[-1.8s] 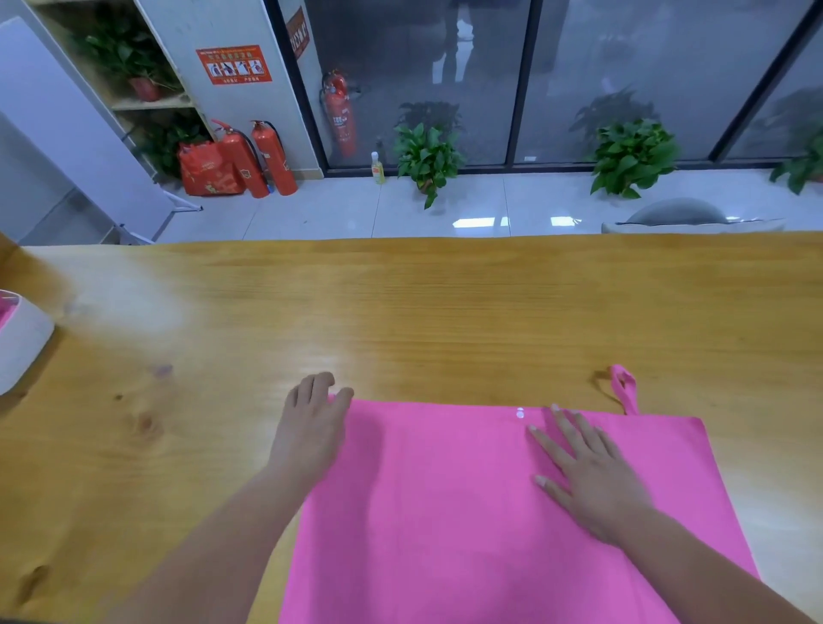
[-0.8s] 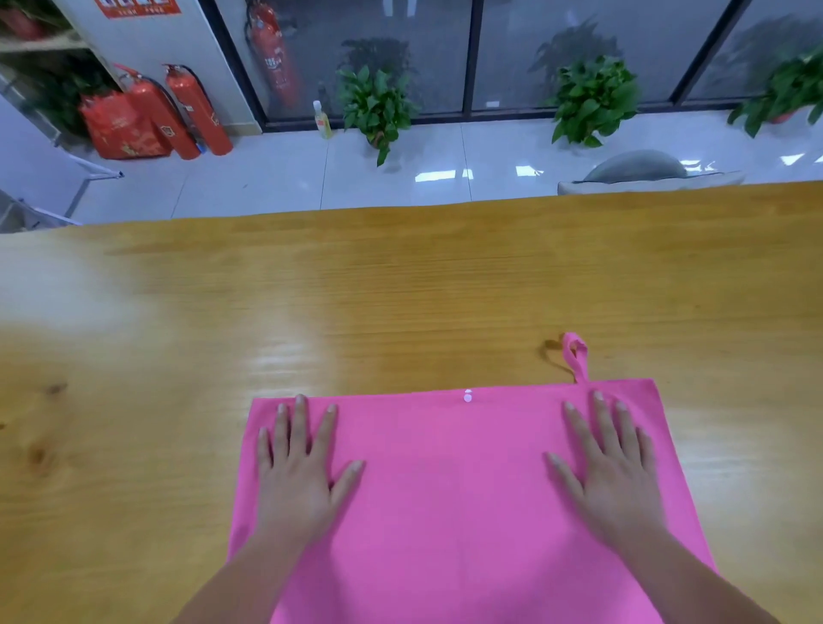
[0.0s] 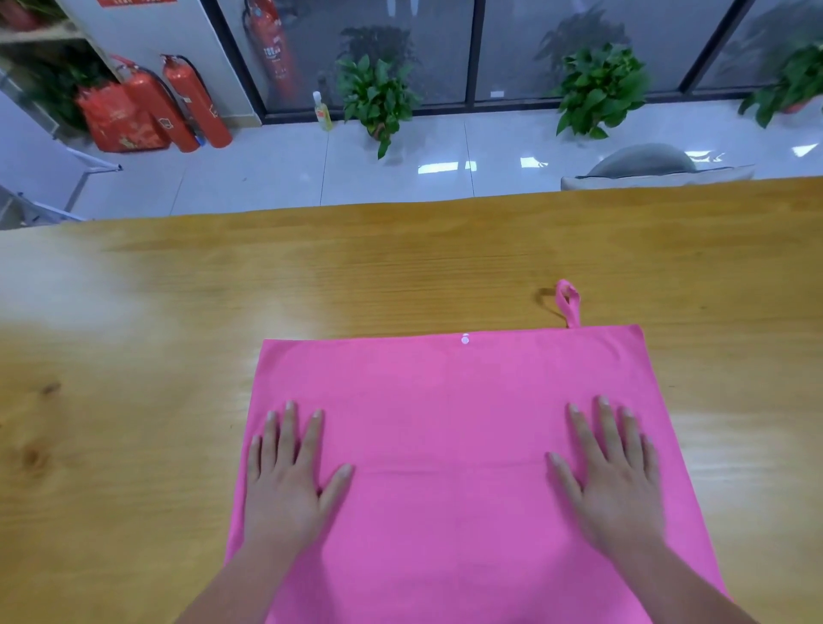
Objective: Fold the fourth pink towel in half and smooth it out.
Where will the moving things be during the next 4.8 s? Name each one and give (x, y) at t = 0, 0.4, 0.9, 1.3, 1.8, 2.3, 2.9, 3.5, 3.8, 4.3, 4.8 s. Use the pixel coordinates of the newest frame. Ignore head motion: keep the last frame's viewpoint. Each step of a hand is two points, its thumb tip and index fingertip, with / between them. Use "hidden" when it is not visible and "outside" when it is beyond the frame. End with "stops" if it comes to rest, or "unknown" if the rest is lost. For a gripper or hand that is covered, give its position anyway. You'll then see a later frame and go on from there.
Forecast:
pink towel with hanging loop: (469, 515) (470, 483) (470, 468) (465, 429) (465, 408) (464, 389) (470, 393) (461, 382) (454, 382) (448, 386) (464, 382)
left hand: (344, 464)/(313, 414) (377, 386)/(346, 350) (357, 457)/(332, 409) (389, 384)/(370, 345) (361, 438)/(356, 396) (388, 448)/(366, 404) (396, 506)/(379, 453) (337, 503)/(316, 451) (308, 555)/(286, 497) outside/(357, 576) outside/(335, 595)
right hand: (557, 455)/(581, 408) (526, 369)/(545, 334) (551, 459)/(572, 409) (506, 383)/(523, 342) (537, 435)/(556, 391) (505, 451)/(518, 403) (445, 520)/(458, 462) (503, 510)/(524, 457) (572, 578)/(592, 518) (598, 621)/(623, 559) outside/(540, 575)

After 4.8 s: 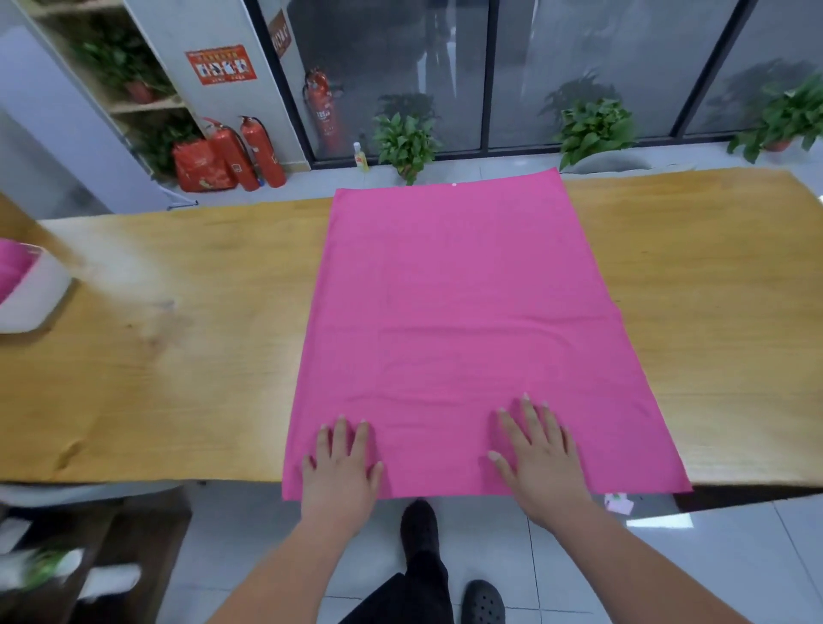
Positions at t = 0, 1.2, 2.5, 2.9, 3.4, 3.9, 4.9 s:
pink towel with hanging loop: (463, 315) (468, 336) (468, 336) (468, 336) (465, 337) (471, 334) (441, 335)
left hand: (378, 462)/(360, 424) (294, 403)/(304, 372) (313, 312)/(321, 281) (302, 336)/(314, 299) (308, 329)/(318, 298) (323, 289)/(329, 268) (280, 241)/(286, 232)
right hand: (496, 450)/(508, 409) (345, 418)/(363, 388) (274, 416)/(310, 382) (288, 414)/(309, 378) (291, 434)/(293, 396) (317, 389)/(309, 343) (240, 352)/(287, 342)

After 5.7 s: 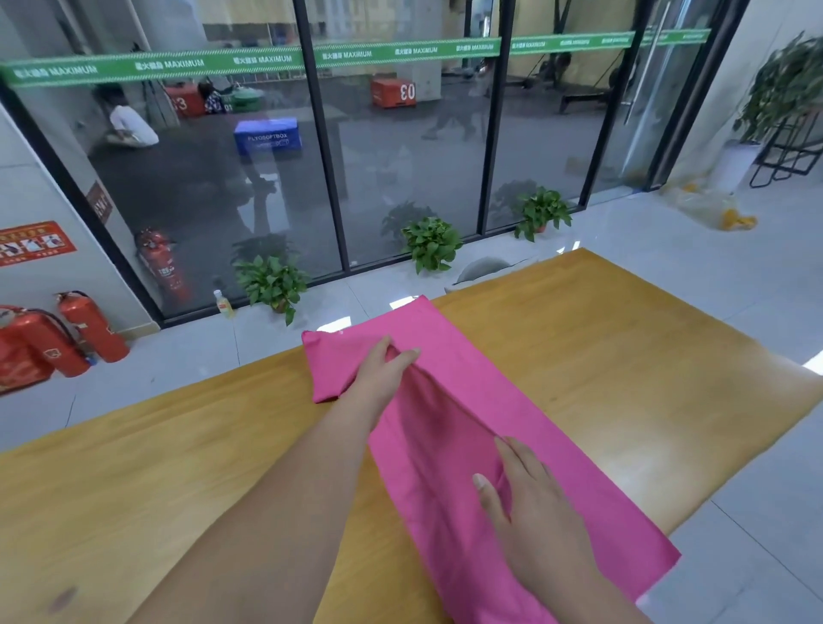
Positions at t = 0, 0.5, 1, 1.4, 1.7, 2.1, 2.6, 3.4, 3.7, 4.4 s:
pink towel with hanging loop: (469, 444) (484, 422) (467, 434) (469, 440) (477, 436) (496, 446) (504, 444) (502, 449) (503, 449) (510, 442)
left hand: (417, 345)/(389, 333) (510, 339)/(473, 326) (552, 504)/(536, 490) (594, 520)/(587, 533) outside/(553, 559) outside/(530, 619) outside outside outside outside/(512, 597)
right hand: (484, 473)/(500, 431) (569, 437)/(568, 414) (601, 487)/(592, 461) (626, 500)/(604, 512) (629, 535)/(633, 551) (674, 543)/(652, 531) (668, 538)/(664, 538) (666, 540)/(675, 544) (672, 538)/(673, 541) (669, 516)/(650, 508)

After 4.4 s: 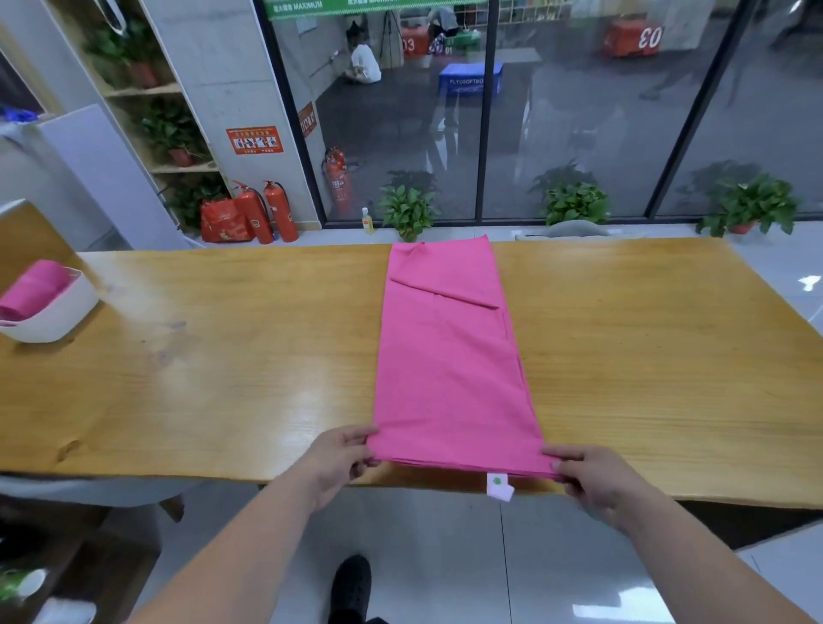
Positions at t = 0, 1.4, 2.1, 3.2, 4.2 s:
pink towel with hanging loop: (450, 350) (460, 370) (453, 413) (460, 413) (453, 412)
left hand: (367, 461)/(376, 437) (367, 489)/(370, 452) (363, 595)/(372, 561) (423, 494)/(413, 454) (385, 402)/(387, 382)
right hand: (555, 469)/(540, 454) (589, 492)/(571, 463) (583, 611)/(554, 572) (499, 499)/(503, 475) (443, 393)/(443, 377)

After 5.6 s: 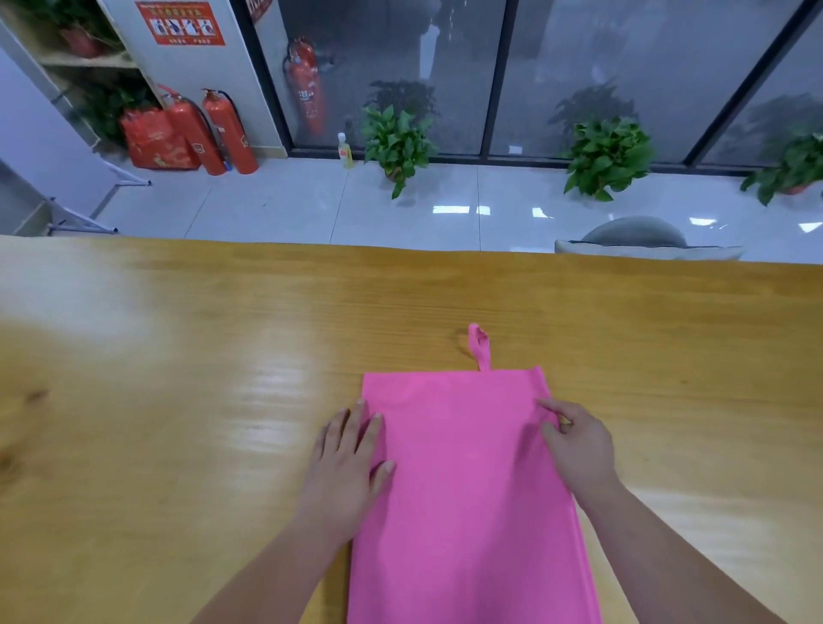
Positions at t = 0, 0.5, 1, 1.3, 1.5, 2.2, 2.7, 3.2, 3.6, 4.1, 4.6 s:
pink towel with hanging loop: (465, 528) (464, 516) (466, 514) (479, 513) (487, 516) (493, 501) (482, 505) (482, 510) (484, 530) (487, 513) (492, 490)
left hand: (388, 459)/(375, 417) (376, 384)/(364, 377) (378, 377)/(371, 388) (384, 366)/(372, 378) (378, 361)/(366, 375) (392, 345)/(386, 357) (456, 428)/(447, 394) (455, 429)/(435, 377) (448, 521)/(439, 460) (458, 441)/(441, 393) (445, 499)/(436, 440)
right hand: (546, 425)/(535, 404) (530, 389)/(537, 389) (537, 386)/(544, 371) (554, 359)/(555, 372) (578, 358)/(568, 364) (580, 351)/(581, 359) (501, 429)/(511, 394) (501, 410)/(515, 371) (496, 519)/(506, 465) (504, 435)/(517, 397) (523, 497)/(538, 447)

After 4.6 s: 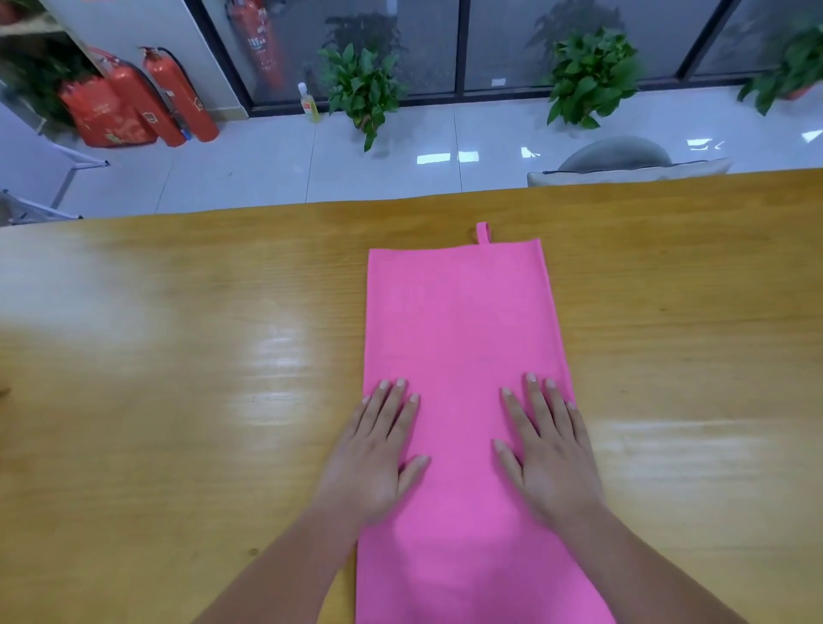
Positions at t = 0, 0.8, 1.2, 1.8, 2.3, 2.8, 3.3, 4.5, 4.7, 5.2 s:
pink towel with hanging loop: (469, 437) (466, 382) (463, 366) (462, 363) (466, 374) (466, 377) (464, 379) (473, 407) stops
left hand: (422, 451)/(410, 395) (421, 428)/(407, 376) (431, 485)/(417, 426) (438, 505)/(426, 444) (436, 606)/(430, 527) (415, 623)/(412, 537) outside/(364, 593) (362, 598)/(376, 527) (339, 594)/(362, 545) (356, 415)/(377, 365)
right hand: (501, 441)/(514, 390) (494, 418)/(507, 370) (491, 481)/(505, 423) (473, 496)/(483, 438) (497, 587)/(510, 522) (519, 610)/(533, 542) outside/(552, 581) (445, 621)/(453, 547) outside/(407, 590) (344, 517)/(381, 463)

